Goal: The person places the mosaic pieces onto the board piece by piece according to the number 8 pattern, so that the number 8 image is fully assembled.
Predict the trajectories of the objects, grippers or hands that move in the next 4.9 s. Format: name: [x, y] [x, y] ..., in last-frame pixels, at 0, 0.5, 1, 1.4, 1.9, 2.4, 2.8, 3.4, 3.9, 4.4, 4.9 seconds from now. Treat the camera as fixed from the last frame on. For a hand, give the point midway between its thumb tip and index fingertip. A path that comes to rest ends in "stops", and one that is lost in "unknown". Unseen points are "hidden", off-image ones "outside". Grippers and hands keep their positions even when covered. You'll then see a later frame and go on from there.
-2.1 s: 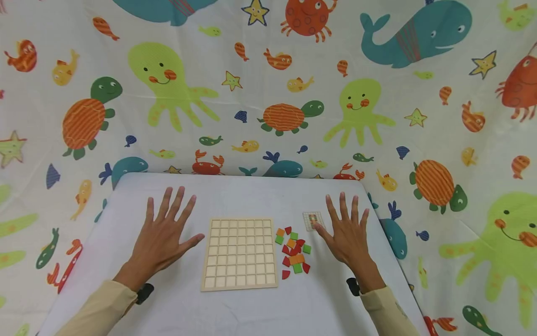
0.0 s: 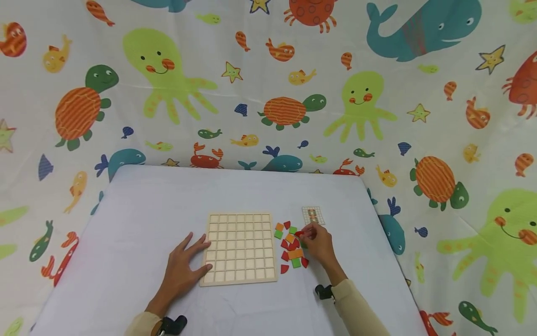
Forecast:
red quarter-circle mosaic piece: [299, 233] [278, 225] [247, 224] [233, 226] stops
orange square mosaic piece: [279, 227] [279, 227] [279, 227] [279, 227] [279, 227] [279, 227] [280, 227] [280, 226] [278, 226] [259, 223] [242, 226]
right hand: [296, 234] [275, 225] [243, 223] [229, 225] [227, 227] [230, 227] [255, 224] [273, 228] [272, 225] [254, 223] [238, 224]

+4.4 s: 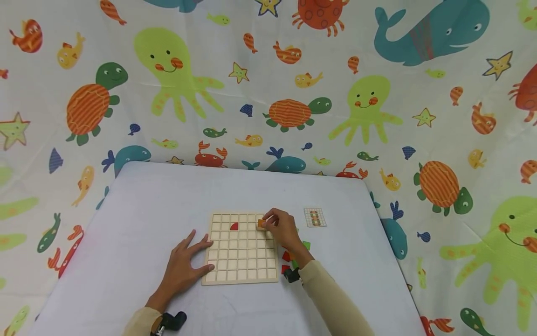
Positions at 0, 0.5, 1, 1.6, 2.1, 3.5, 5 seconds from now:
orange square mosaic piece: [262, 223] [245, 225] stops
red quarter-circle mosaic piece: [290, 225] [290, 225] [290, 225] [289, 225] [288, 225] [256, 225] [251, 225]
right hand: [257, 223] [241, 224] [238, 226] [256, 225] [281, 223] [254, 227] [248, 226]

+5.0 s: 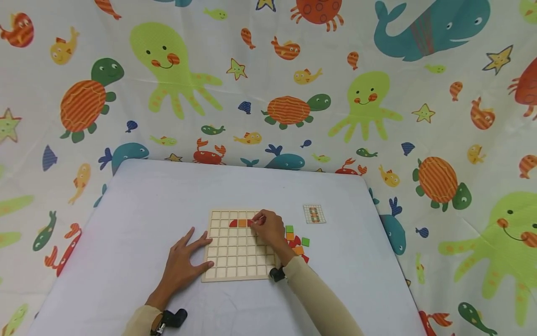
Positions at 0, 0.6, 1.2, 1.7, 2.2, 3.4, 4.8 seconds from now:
green square mosaic piece: [289, 229] [289, 229] [289, 229] [286, 227] [265, 223] [233, 231] [233, 232]
right hand: [248, 224] [270, 223] [284, 229] [283, 226] [261, 224] [229, 230] [275, 232]

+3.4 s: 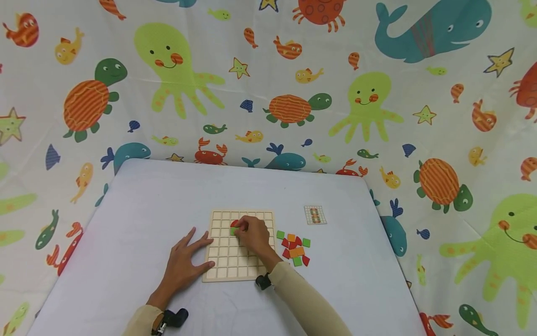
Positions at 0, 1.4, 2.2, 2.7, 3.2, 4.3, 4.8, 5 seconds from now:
green square mosaic piece: [280, 234] [280, 234] [274, 226] [252, 229] stops
right hand: [230, 230] [276, 233] [270, 225] [248, 228] [248, 231] [279, 228] [279, 238] [279, 240]

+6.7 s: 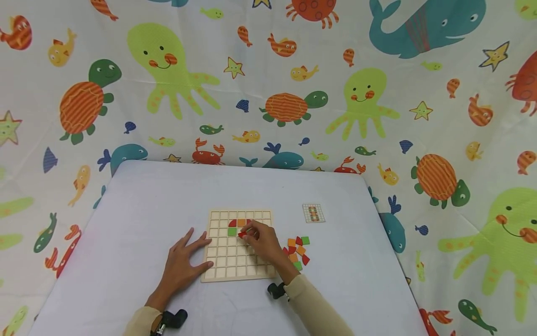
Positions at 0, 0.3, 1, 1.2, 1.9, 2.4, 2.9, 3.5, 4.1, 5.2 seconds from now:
red quarter-circle mosaic piece: [242, 235] [235, 237] [232, 239] stops
orange square mosaic piece: [291, 242] [291, 242] [291, 242] [291, 242] [291, 242] [291, 242] [293, 241] [284, 240] [261, 237] [241, 240]
right hand: [237, 235] [230, 238] [227, 241] [229, 242] [260, 239] [284, 238] [290, 243] [281, 240] [258, 237] [238, 240]

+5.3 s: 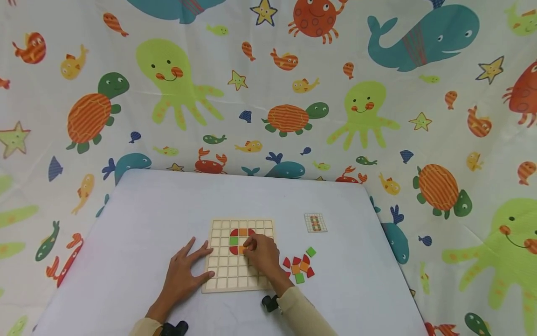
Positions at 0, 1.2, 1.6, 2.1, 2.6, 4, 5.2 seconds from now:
red quarter-circle mosaic piece: [287, 262] [287, 262] [286, 262] [287, 253] [267, 250] [252, 249] [252, 249]
right hand: [239, 249] [278, 254] [279, 262] [278, 257] [263, 248] [255, 251] [287, 263]

